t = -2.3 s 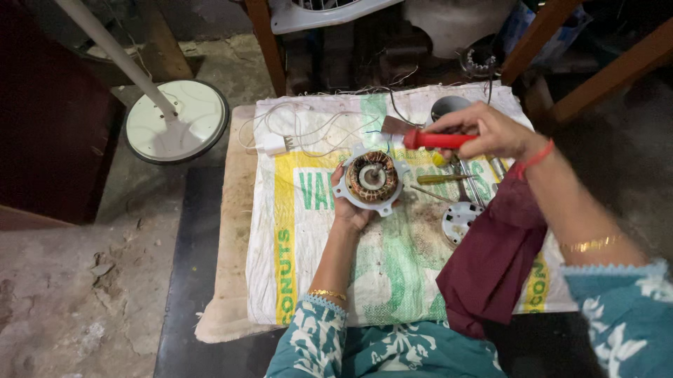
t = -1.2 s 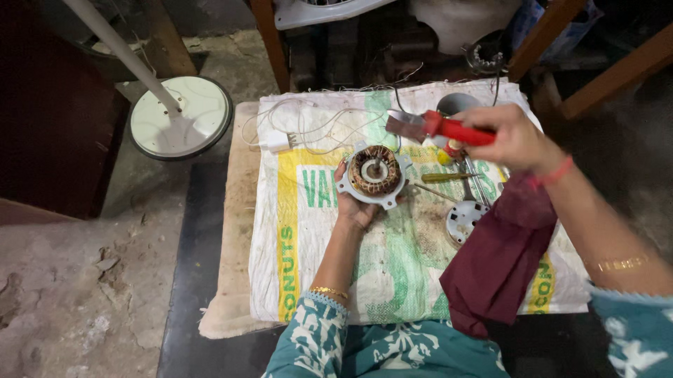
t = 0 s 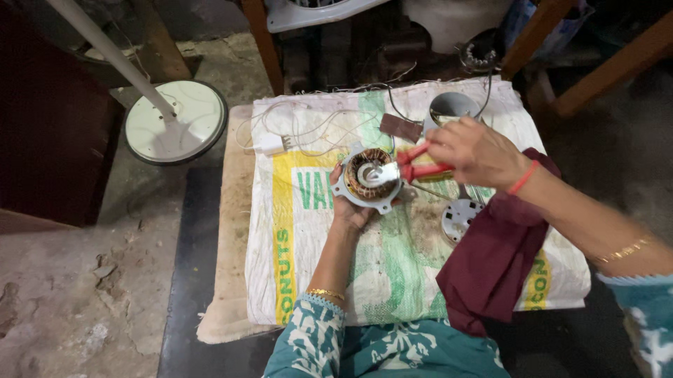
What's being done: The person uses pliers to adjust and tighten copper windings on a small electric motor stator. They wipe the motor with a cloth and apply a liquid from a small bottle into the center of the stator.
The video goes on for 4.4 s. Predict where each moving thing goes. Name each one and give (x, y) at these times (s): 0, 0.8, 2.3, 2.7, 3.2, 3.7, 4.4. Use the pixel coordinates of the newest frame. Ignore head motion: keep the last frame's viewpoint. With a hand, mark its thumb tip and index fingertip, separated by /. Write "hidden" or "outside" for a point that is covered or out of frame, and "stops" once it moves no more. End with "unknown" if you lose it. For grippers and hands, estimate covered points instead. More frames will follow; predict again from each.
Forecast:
red-handled pliers: (410, 166) (428, 170) (414, 195) (402, 191) (436, 177) (422, 178) (419, 186)
left hand: (335, 166)/(366, 154) (339, 168)/(352, 156) (342, 169)/(358, 154) stops
right hand: (453, 163)/(440, 155) (438, 203)/(433, 182) (427, 207)/(415, 207) (406, 206)/(409, 219) (442, 189)/(429, 195) (430, 193)/(419, 196) (429, 201)/(419, 212)

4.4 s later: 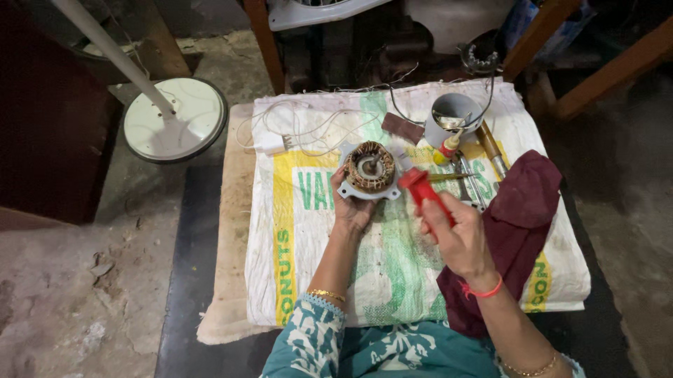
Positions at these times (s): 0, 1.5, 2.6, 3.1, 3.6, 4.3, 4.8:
red-handled pliers: (419, 187) (409, 175) (409, 189) (393, 206) (387, 211) (417, 182) (406, 192)
right hand: (428, 202)/(418, 214) (407, 202)/(416, 174) (419, 200)/(407, 196) (399, 226)/(400, 212) (392, 224)/(393, 214) (426, 197)/(415, 197) (413, 204)/(403, 206)

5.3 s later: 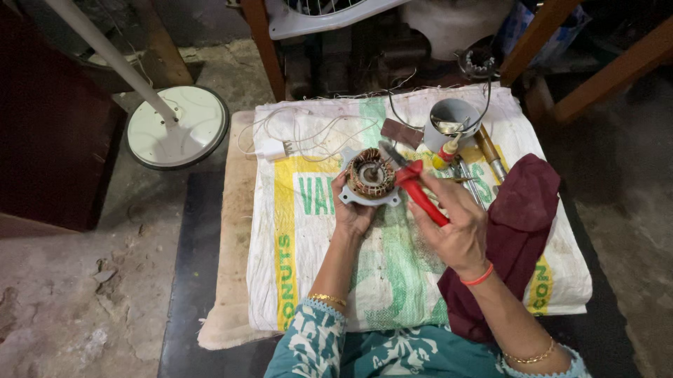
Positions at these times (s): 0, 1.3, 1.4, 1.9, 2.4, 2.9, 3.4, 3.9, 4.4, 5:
red-handled pliers: (412, 181) (409, 199) (397, 202) (406, 193) (409, 193) (413, 184) (396, 202) (395, 200) (410, 187) (419, 184)
right hand: (411, 204)/(426, 173) (413, 221)/(424, 195) (401, 227)/(417, 198) (403, 217)/(421, 193) (422, 204)/(412, 202) (425, 198)/(414, 200) (412, 219)/(417, 198) (403, 221)/(418, 187) (417, 209)/(433, 187) (428, 198)/(428, 197)

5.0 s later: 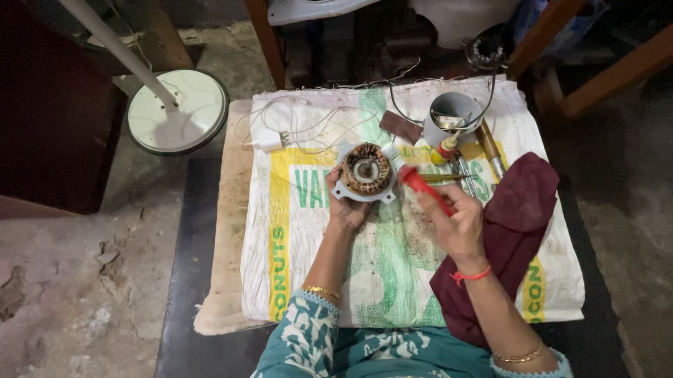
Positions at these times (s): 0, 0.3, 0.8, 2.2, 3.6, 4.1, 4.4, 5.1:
motor stator with copper windings in grey housing: (365, 172) (369, 170) (367, 172) (376, 174) (378, 177) stops
red-handled pliers: (414, 183) (435, 161) (410, 171) (426, 174) stops
left hand: (335, 169)/(357, 156) (338, 167)/(360, 155) (338, 167)/(361, 153) (350, 175)/(359, 158) stops
right hand: (422, 198)/(423, 197) (434, 182)/(449, 162) (415, 202)/(436, 171) (398, 177)/(401, 171) (407, 185)/(402, 176) (389, 173)/(400, 175) (404, 180)/(405, 173) (410, 179)/(406, 170)

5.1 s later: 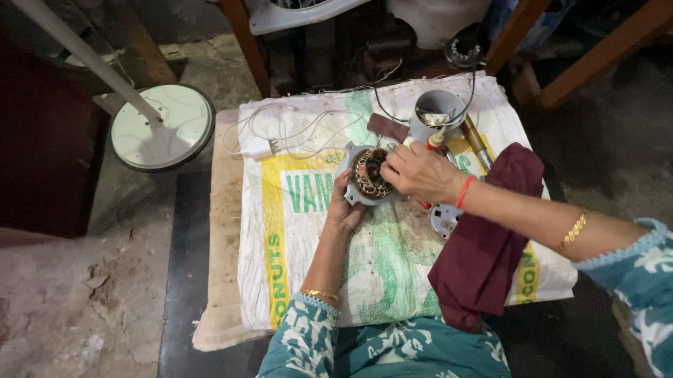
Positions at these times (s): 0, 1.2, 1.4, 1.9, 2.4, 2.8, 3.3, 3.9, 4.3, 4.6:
motor stator with copper windings in grey housing: (371, 174) (363, 172) stops
red-handled pliers: (416, 172) (426, 164) (410, 183) (398, 190) (414, 176) (381, 195) (379, 200) (397, 188) (390, 188) (401, 180)
left hand: (344, 175)/(353, 166) (332, 170)/(352, 156) (335, 170)/(353, 155) (330, 170)/(353, 156) stops
right hand: (400, 177)/(395, 170) (435, 197)/(442, 166) (427, 211)/(419, 180) (414, 203)/(404, 181) (422, 196)/(422, 175) (391, 217)/(391, 191) (382, 226)/(389, 198) (410, 208)/(408, 185) (398, 210)/(400, 188) (405, 203)/(411, 182)

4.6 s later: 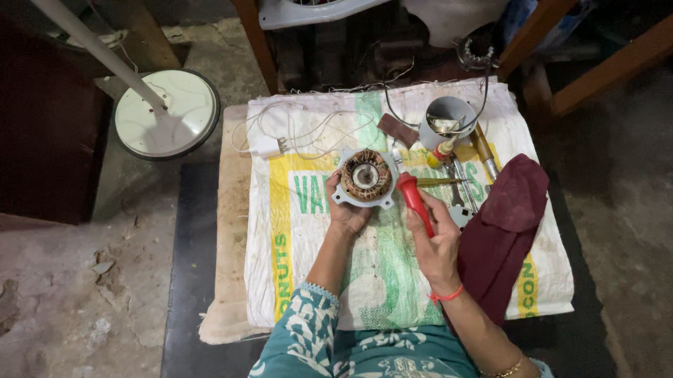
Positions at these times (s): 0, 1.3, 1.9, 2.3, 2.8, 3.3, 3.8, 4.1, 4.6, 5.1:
red-handled pliers: (409, 190) (421, 181) (408, 184) (409, 184) (407, 205) (397, 203) (415, 192) (446, 175) (420, 187) (407, 185)
right hand: (412, 213)/(418, 192) (439, 199)/(449, 173) (419, 199)/(417, 186) (421, 202)/(417, 193) (422, 230)/(419, 208) (413, 217)/(414, 206) (431, 212)/(427, 207) (459, 197)/(450, 193) (431, 205)/(426, 199) (412, 219)/(419, 200)

